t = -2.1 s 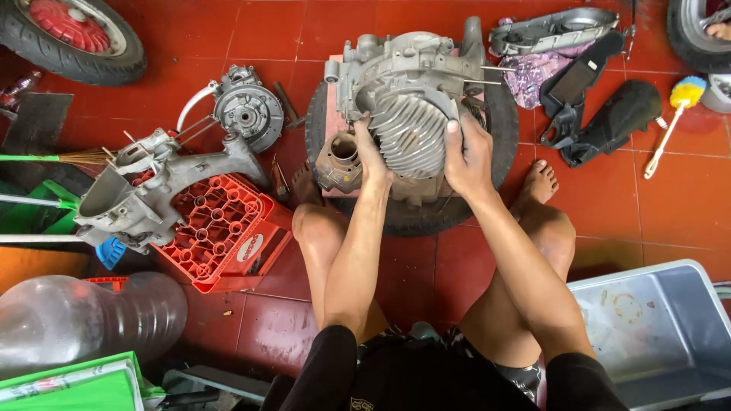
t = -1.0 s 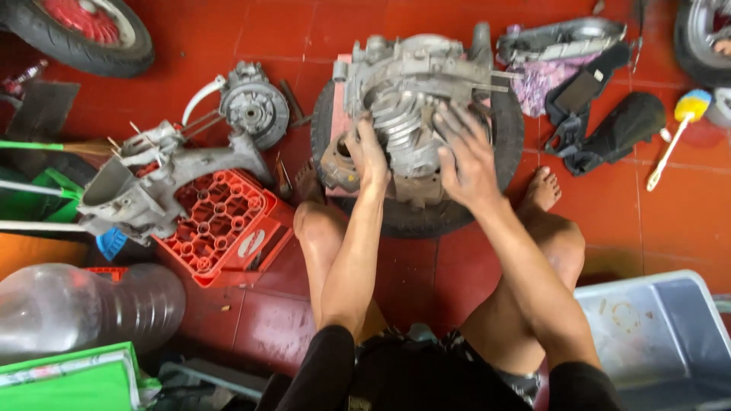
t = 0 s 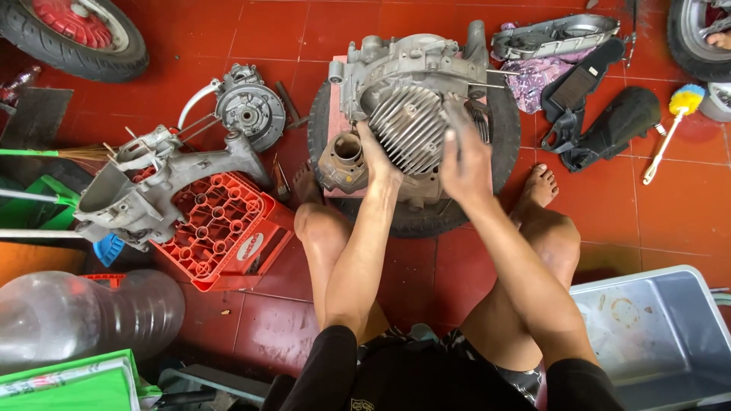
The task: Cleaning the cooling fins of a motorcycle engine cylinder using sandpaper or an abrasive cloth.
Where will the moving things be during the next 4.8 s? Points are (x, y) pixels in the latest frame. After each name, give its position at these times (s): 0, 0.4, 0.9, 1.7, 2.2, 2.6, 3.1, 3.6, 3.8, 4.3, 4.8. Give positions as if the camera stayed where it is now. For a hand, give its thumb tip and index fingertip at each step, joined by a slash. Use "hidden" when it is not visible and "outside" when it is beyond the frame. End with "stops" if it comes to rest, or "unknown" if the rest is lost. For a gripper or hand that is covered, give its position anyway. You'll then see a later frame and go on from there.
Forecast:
silver finned cylinder head: (409, 130) (404, 124) (401, 129) (392, 130) (389, 128) (391, 130) (392, 127) (404, 137) (411, 144) (417, 153) (416, 151)
piece of grey sandpaper: (452, 110) (438, 112) (426, 120) (435, 120) (426, 125) (418, 143) (433, 114) (438, 127) (445, 134) (440, 134) (438, 133)
left hand: (364, 109)/(382, 113) (355, 103)/(378, 109) (348, 105)/(375, 114) (347, 116)/(368, 111) (342, 115)/(361, 113) (338, 121)/(360, 121) (343, 117)/(362, 116) (358, 119)/(370, 133) (375, 120)/(378, 140) (387, 132)/(382, 155) (397, 133)/(388, 150)
right hand: (450, 128)/(446, 102) (433, 139)/(423, 111) (423, 142)/(419, 117) (433, 144)/(425, 117) (424, 144)/(413, 124) (424, 157)/(412, 151) (438, 131)/(429, 116) (444, 137)/(438, 121) (447, 139)/(438, 129) (434, 141)/(430, 142) (427, 149)/(434, 128)

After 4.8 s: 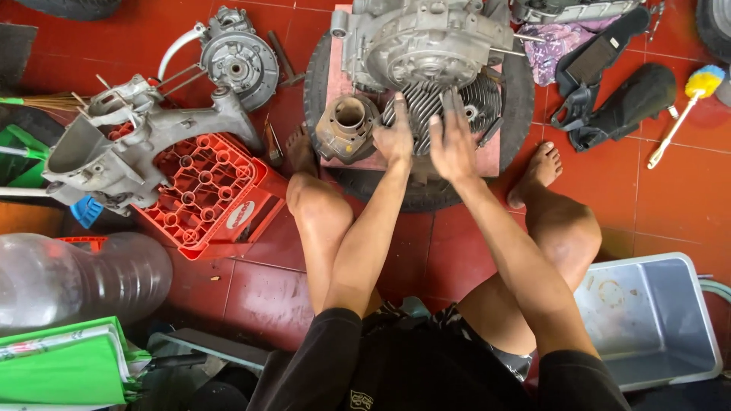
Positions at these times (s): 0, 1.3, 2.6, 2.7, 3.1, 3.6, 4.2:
piece of grey sandpaper: (450, 100) (453, 97) (461, 101) (457, 99) (454, 87) (448, 80) (449, 92)
left hand: (402, 97)/(389, 115) (405, 105)/(386, 114) (407, 105)/(392, 115) (406, 105)/(391, 114) (406, 108)/(389, 117) (415, 115)/(394, 135) (434, 109)/(388, 96)
right hand: (436, 119)/(445, 95) (436, 117)/(451, 93) (439, 118)/(459, 97) (438, 122)/(455, 95) (455, 88)/(454, 89) (453, 86)/(451, 83) (450, 98)/(449, 96)

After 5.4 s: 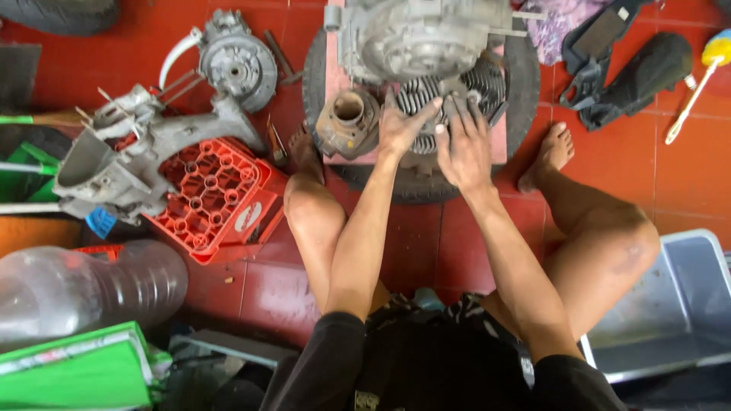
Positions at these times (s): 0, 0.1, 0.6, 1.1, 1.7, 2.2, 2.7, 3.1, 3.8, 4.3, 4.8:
piece of grey sandpaper: (452, 88) (454, 90) (453, 93) (448, 81) (448, 83) (450, 85) (459, 97) (453, 101) (461, 132) (448, 90) (465, 133)
left hand: (440, 102)/(389, 90) (434, 98)/(385, 88) (440, 100)/(389, 90) (439, 94)/(389, 88) (437, 103)/(386, 93) (442, 99)/(393, 93) (447, 103)/(398, 92) (431, 95)/(413, 95) (438, 89)/(399, 95) (431, 96)/(411, 94) (432, 99)/(373, 106)
right hand: (439, 127)/(446, 101) (436, 136)/(444, 105) (434, 138)/(445, 107) (434, 117)/(443, 87) (436, 120)/(441, 93) (444, 113)/(441, 95) (451, 125)/(450, 122) (455, 129)/(447, 124) (460, 140)/(456, 136) (437, 102)/(441, 96) (473, 142)/(469, 129)

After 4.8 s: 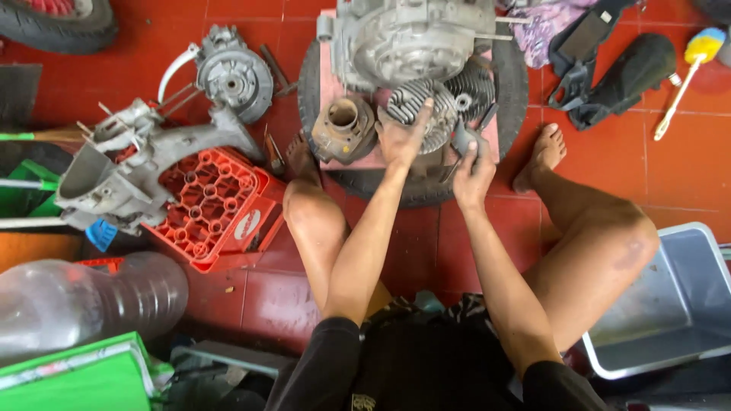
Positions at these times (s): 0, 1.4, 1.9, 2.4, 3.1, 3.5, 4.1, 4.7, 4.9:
piece of grey sandpaper: (464, 138) (456, 131) (458, 146) (460, 104) (444, 88) (461, 107) (454, 101) (443, 94) (455, 107)
left hand: (431, 104)/(374, 111) (434, 99)/(397, 67) (435, 98)/(399, 75) (441, 99)/(399, 70) (436, 99)/(399, 74) (437, 103)/(399, 78) (438, 99)/(400, 76) (436, 100)/(402, 82) (436, 101)/(403, 91)
right hand: (472, 147)/(467, 134) (452, 153)/(455, 126) (450, 145)/(453, 137) (455, 125)/(456, 102) (442, 107)/(442, 84) (464, 123)/(458, 103) (450, 125)/(449, 94) (444, 98)/(438, 89) (450, 113)/(450, 104)

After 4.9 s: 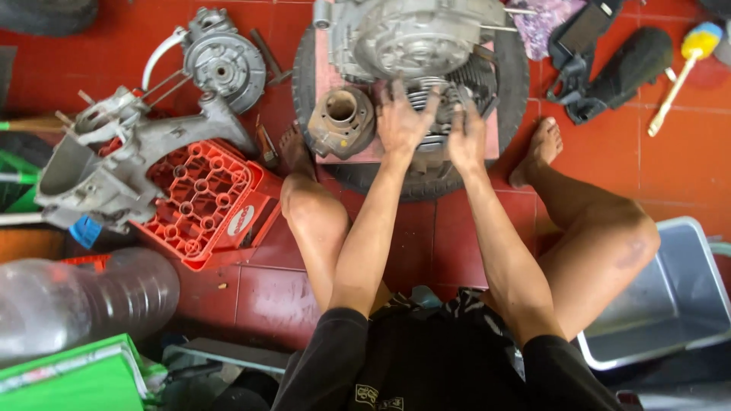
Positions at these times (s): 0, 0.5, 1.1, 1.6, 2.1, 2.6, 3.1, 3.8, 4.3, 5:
piece of grey sandpaper: (459, 98) (458, 92) (425, 94) (437, 79) (453, 77) (445, 77) (451, 77) (451, 70) (430, 82) (421, 88)
left hand: (441, 92)/(405, 80) (435, 100)/(389, 97) (424, 109)/(397, 91) (410, 102)/(397, 96) (408, 96)/(395, 91) (408, 98)/(396, 97) (407, 96)/(394, 95) (401, 92)/(385, 92) stops
right hand: (455, 104)/(454, 95) (455, 96)/(460, 94) (449, 115)/(423, 99) (461, 107)/(436, 83) (448, 111)/(451, 94) (450, 123)/(437, 86) (464, 107)/(453, 88) (454, 96)/(444, 87) (449, 107)/(429, 89) (451, 100)/(427, 83)

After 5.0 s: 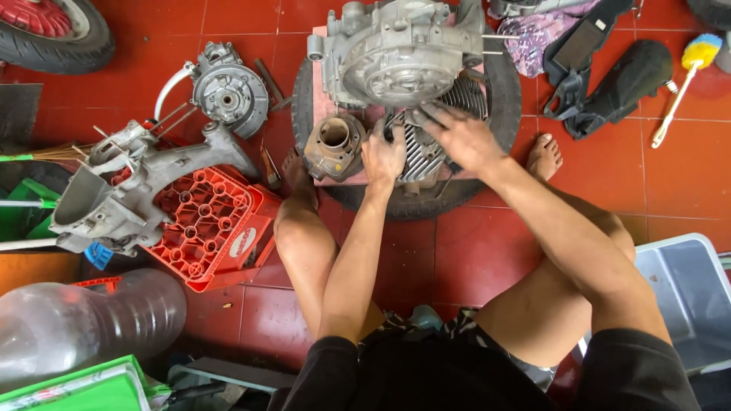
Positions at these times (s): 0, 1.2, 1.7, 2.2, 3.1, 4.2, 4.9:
piece of grey sandpaper: (418, 116) (425, 114) (420, 116) (436, 114) (432, 111) (442, 124) (450, 130)
right hand: (448, 127)/(424, 112) (444, 124)/(427, 116) (442, 127)/(425, 117) (444, 133)/(427, 118) (447, 134)/(429, 115) (455, 154)/(443, 133) (445, 149)/(447, 151)

